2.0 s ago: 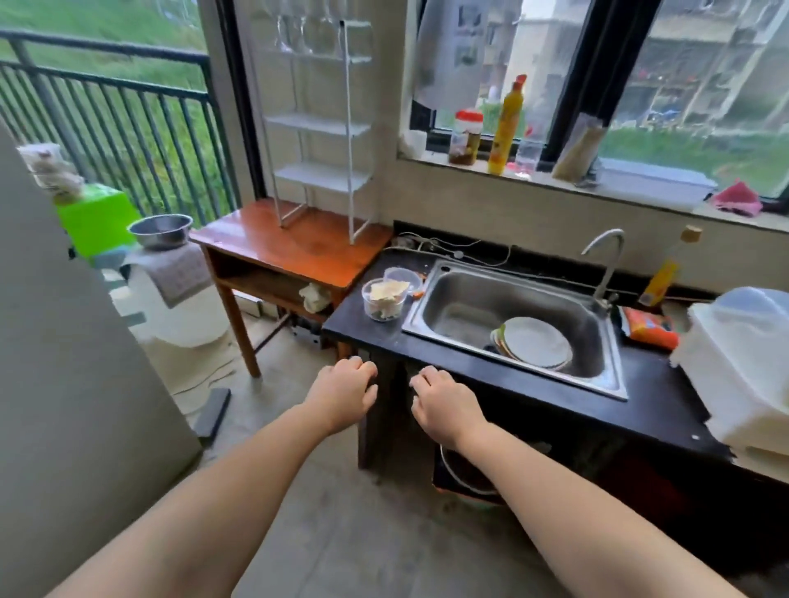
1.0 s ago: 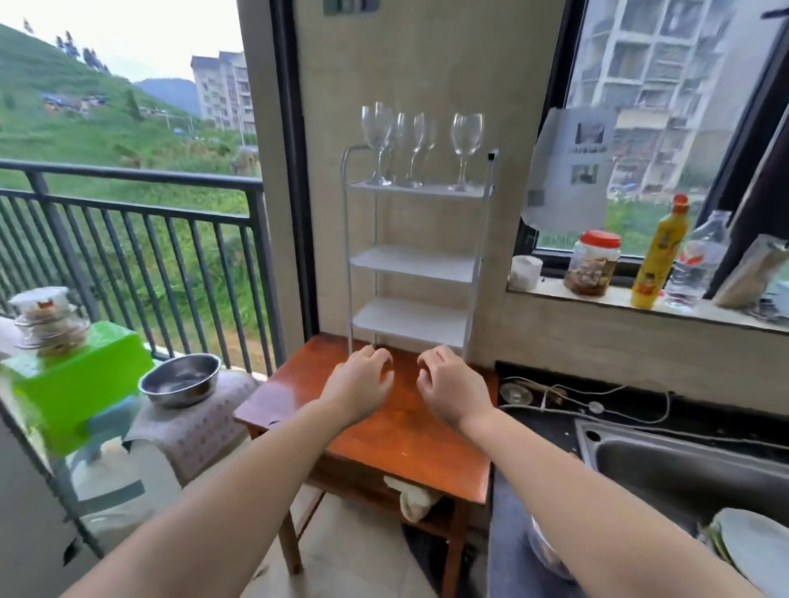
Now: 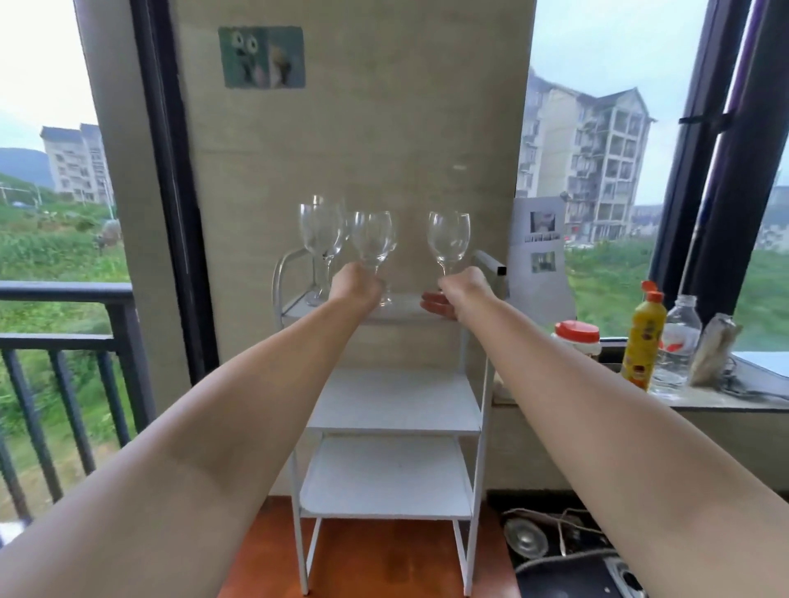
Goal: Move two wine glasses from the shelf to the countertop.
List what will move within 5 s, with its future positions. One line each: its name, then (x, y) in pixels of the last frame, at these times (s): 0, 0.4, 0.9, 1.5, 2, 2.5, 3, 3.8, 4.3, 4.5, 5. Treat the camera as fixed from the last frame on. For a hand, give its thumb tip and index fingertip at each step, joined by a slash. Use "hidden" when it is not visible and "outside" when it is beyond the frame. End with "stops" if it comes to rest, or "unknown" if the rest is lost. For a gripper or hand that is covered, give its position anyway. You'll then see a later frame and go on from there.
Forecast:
small wine glass: (374, 250) (377, 251) (407, 201) outside hidden hidden hidden hidden hidden hidden hidden
small wine glass: (449, 250) (448, 251) (477, 206) outside hidden hidden hidden hidden hidden hidden hidden
left hand: (375, 282)/(370, 291) (374, 278)/(377, 290) (410, 231)/(414, 246) outside unknown
right hand: (443, 291)/(440, 278) (446, 285)/(441, 279) (467, 243)/(458, 244) outside unknown

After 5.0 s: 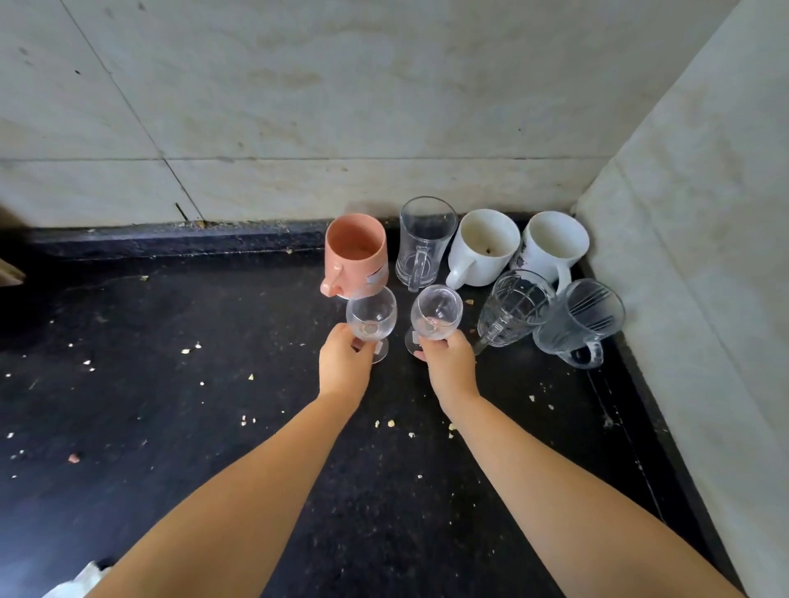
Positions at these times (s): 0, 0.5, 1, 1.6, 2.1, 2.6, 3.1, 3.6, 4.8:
left hand: (373, 336)/(370, 336) (371, 335)/(362, 326) (366, 344)/(361, 328) (150, 380)/(142, 334) outside unknown
right hand: (420, 333)/(421, 334) (418, 334)/(417, 330) (425, 356)/(436, 336) (272, 411)/(295, 373) outside unknown

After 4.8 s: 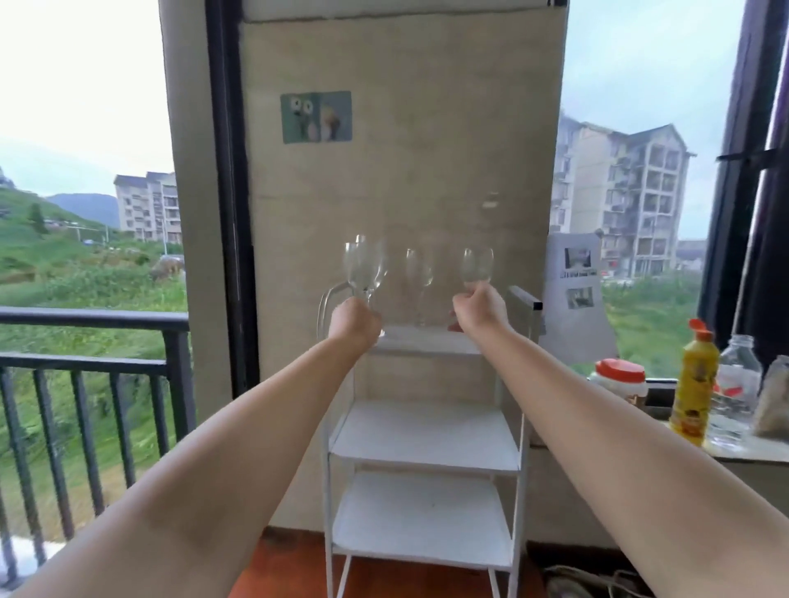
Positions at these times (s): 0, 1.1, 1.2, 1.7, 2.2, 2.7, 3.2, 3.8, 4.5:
large wine glass: (362, 279) (383, 262) (387, 257) (490, 415) hidden hidden hidden hidden hidden
small wine glass: (476, 279) (475, 251) (479, 247) (631, 418) hidden hidden hidden hidden hidden
left hand: (375, 317)/(371, 322) (388, 290)/(396, 305) (395, 289)/(401, 306) (507, 450)/(516, 486) unknown
right hand: (462, 299)/(458, 297) (471, 274)/(464, 274) (473, 271)/(466, 274) (604, 445)/(591, 461) unknown

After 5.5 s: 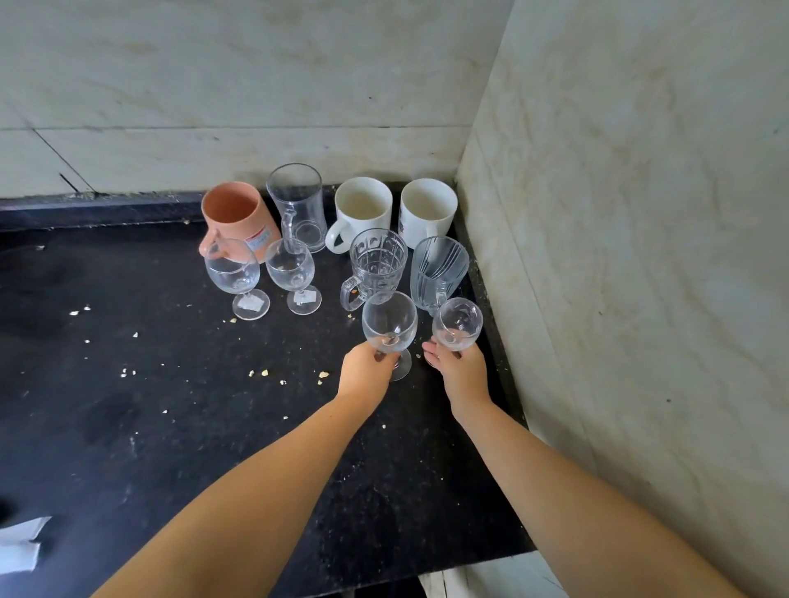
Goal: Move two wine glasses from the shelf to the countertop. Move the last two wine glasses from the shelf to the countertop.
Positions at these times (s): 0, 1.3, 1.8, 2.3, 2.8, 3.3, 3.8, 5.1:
left hand: (392, 351)/(394, 364) (83, 536)/(81, 519) unknown
right hand: (431, 343)/(430, 332) (207, 503)/(213, 498) outside unknown

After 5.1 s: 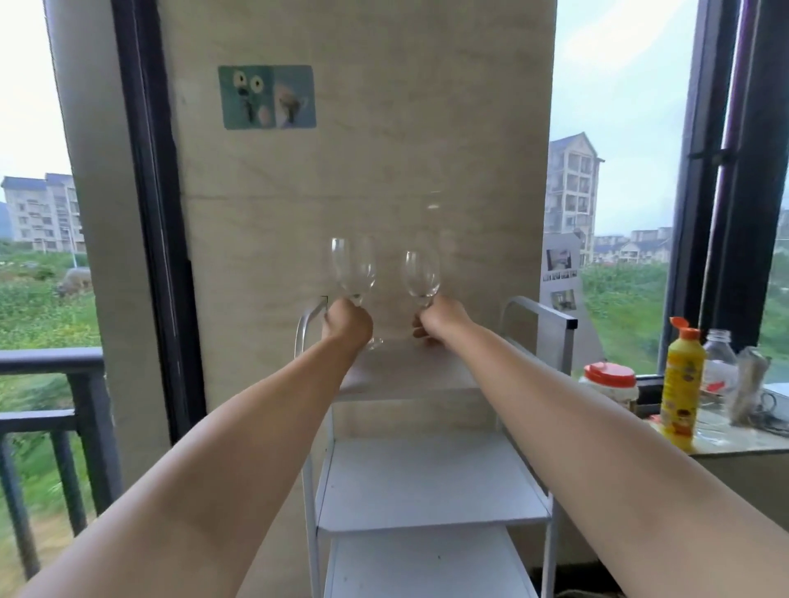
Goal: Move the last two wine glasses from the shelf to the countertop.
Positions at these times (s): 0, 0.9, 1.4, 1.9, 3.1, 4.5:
large wine glass: (354, 281) (490, 285) outside hidden hidden hidden
small wine glass: (423, 286) (656, 277) outside hidden hidden hidden
left hand: (356, 313)/(359, 316) (497, 328)/(516, 341) outside unknown
right hand: (424, 315)/(415, 311) (643, 336)/(627, 351) outside unknown

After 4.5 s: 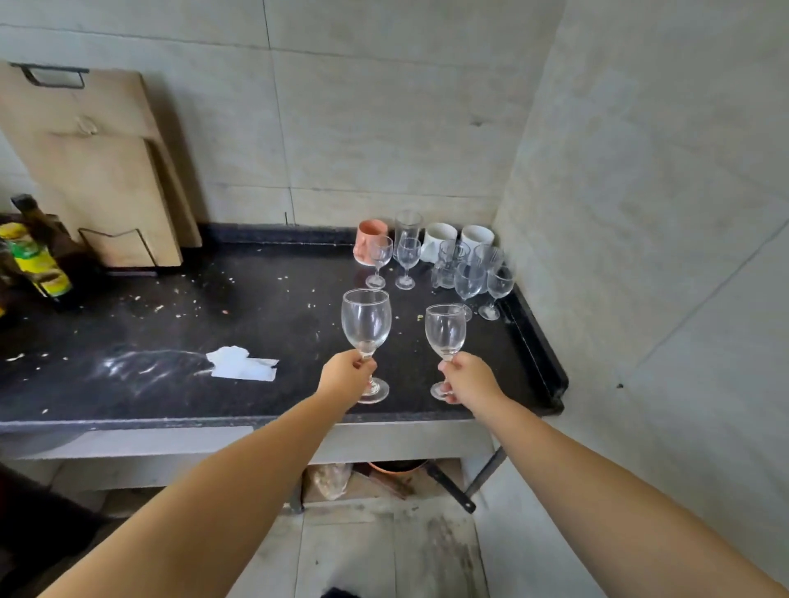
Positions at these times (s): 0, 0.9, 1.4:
large wine glass: (367, 338) (383, 290) (383, 291)
small wine glass: (445, 344) (424, 297) (423, 300)
left hand: (370, 361)/(371, 372) (380, 303)/(384, 303) (385, 299)/(385, 299)
right hand: (447, 364)/(439, 367) (418, 306)/(420, 309) (420, 310)/(420, 311)

